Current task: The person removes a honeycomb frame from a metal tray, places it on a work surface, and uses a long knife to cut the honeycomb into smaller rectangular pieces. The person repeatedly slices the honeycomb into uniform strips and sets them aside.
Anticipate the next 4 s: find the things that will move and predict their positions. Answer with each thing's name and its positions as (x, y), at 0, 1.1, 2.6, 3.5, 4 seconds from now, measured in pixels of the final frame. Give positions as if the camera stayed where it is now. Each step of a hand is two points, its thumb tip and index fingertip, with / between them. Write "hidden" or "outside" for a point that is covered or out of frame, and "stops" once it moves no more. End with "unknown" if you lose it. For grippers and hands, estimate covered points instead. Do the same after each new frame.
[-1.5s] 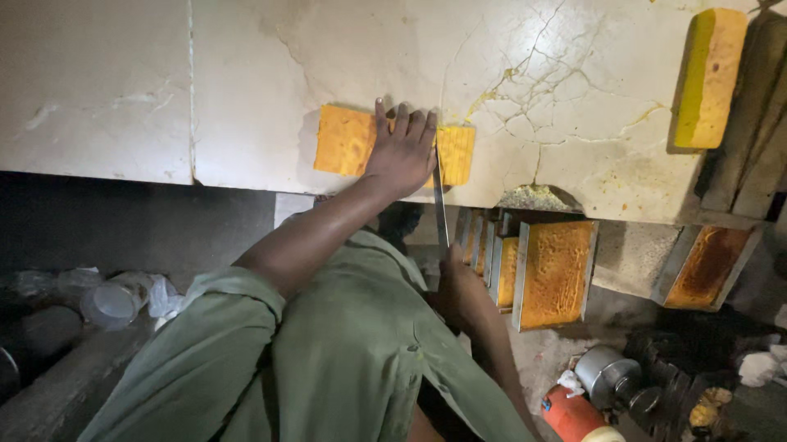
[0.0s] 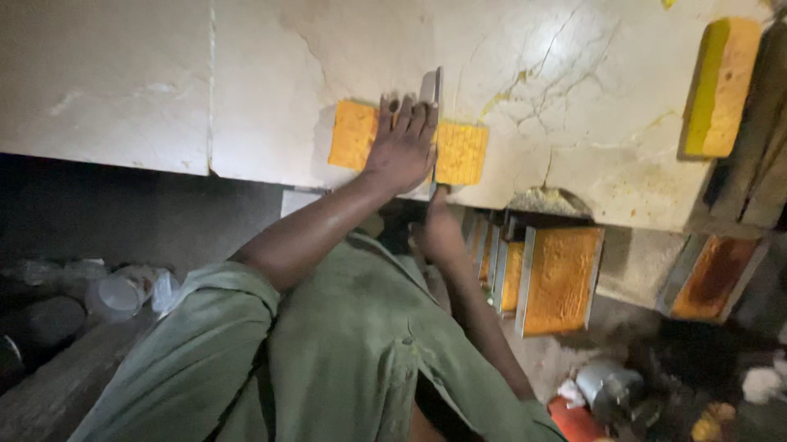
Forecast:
long knife with dark handle: (435, 157) (432, 208) (422, 146) (405, 154) (414, 133)
left hand: (433, 146)/(430, 104) (425, 147)/(421, 104) (411, 140)/(409, 96) (402, 135)/(399, 95) (398, 142)/(397, 95)
right hand: (417, 224)/(441, 189) (406, 263)/(433, 228) (400, 204)/(424, 172) (381, 227)/(415, 177) (390, 196)/(416, 164)

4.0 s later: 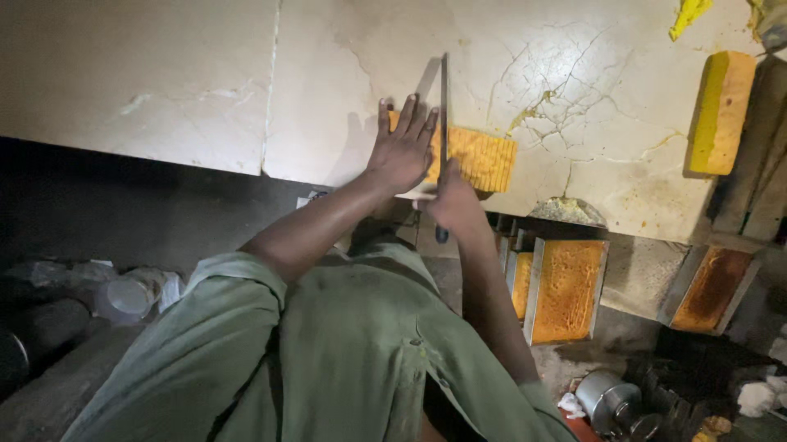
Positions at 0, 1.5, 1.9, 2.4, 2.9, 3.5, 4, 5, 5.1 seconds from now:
long knife with dark handle: (444, 145) (426, 211) (428, 137) (420, 160) (415, 203) (418, 211) (410, 157) (404, 153) (409, 135)
left hand: (431, 152)/(433, 109) (421, 152)/(423, 110) (417, 150)/(418, 108) (416, 150)/(416, 108) (411, 151)/(412, 109) (406, 149)/(408, 107) (403, 144)/(403, 101) (395, 142)/(399, 102) (394, 139)/(399, 100)
right hand: (419, 202)/(444, 173) (407, 266)/(435, 220) (403, 204)/(431, 165) (403, 231)/(433, 188) (401, 265)/(422, 234) (401, 274)/(427, 231) (394, 230)/(420, 188) (384, 224)/(413, 190) (382, 196)/(410, 163)

